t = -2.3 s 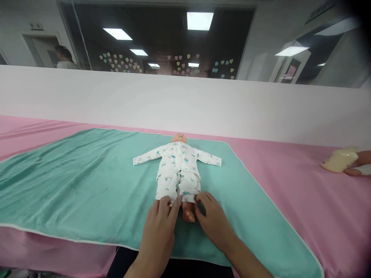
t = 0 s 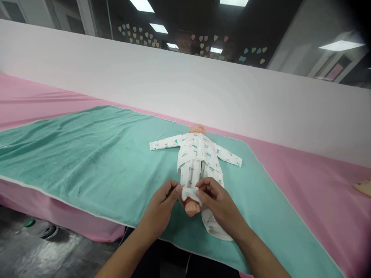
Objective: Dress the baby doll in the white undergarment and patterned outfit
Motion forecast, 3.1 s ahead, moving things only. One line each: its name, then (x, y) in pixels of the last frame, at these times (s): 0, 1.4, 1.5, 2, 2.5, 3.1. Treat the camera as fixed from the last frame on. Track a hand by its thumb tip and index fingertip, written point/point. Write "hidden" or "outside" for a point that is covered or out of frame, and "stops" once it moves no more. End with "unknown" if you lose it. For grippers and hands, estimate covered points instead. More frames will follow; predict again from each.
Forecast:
white patterned baby pants: (201, 188) (199, 198) (199, 197) (198, 200) (197, 195) (197, 195)
left hand: (181, 186)/(183, 196) (177, 233)/(189, 228) (174, 241)/(186, 238) (197, 189)/(204, 192) (168, 145)/(168, 138) (156, 142)/(157, 140)
right hand: (200, 192)/(198, 189) (199, 240)/(191, 237) (199, 248)/(192, 248) (210, 181)/(208, 188) (238, 157)/(238, 160) (244, 159)/(245, 158)

